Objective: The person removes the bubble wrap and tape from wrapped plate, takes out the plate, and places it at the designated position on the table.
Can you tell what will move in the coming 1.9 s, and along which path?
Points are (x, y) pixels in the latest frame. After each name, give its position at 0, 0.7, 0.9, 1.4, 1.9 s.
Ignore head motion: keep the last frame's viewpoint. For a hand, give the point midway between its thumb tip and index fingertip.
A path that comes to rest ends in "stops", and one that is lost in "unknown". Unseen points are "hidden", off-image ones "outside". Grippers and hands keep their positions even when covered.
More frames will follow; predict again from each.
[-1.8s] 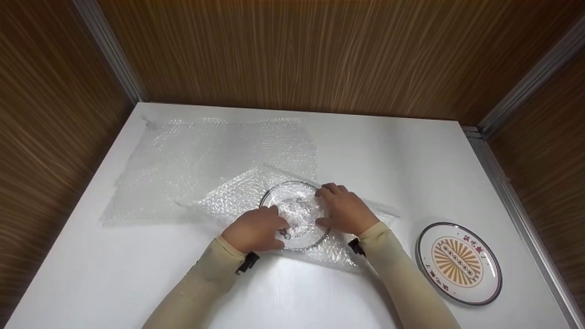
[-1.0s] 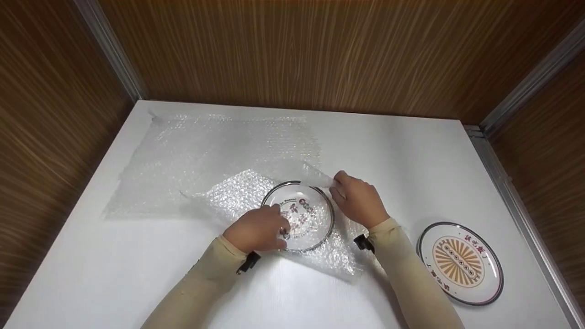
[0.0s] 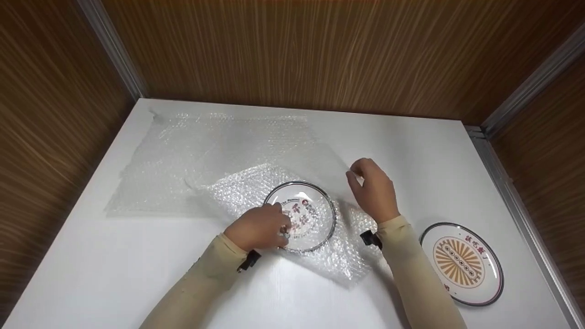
left hand: (291, 235) (288, 234) (288, 225) (216, 190) (216, 190)
right hand: (355, 170) (348, 189) (347, 192) (353, 189) (357, 192)

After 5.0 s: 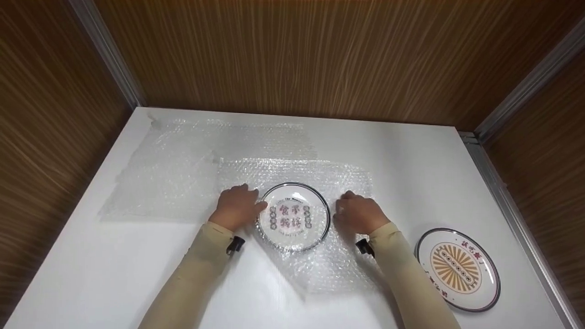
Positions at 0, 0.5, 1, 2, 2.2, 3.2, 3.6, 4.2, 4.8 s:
left hand: (267, 197) (267, 196) (267, 196) (329, 210) (326, 209) (305, 223) (278, 221) (218, 262) (242, 269)

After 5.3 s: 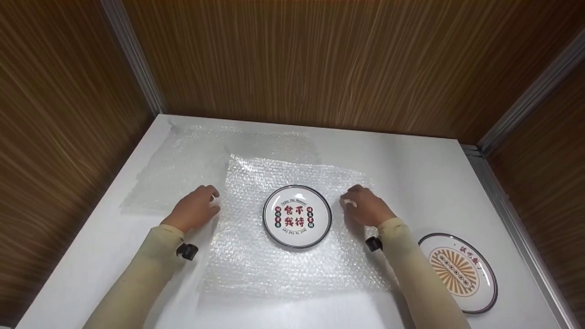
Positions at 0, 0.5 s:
right hand: (350, 199) (383, 198)

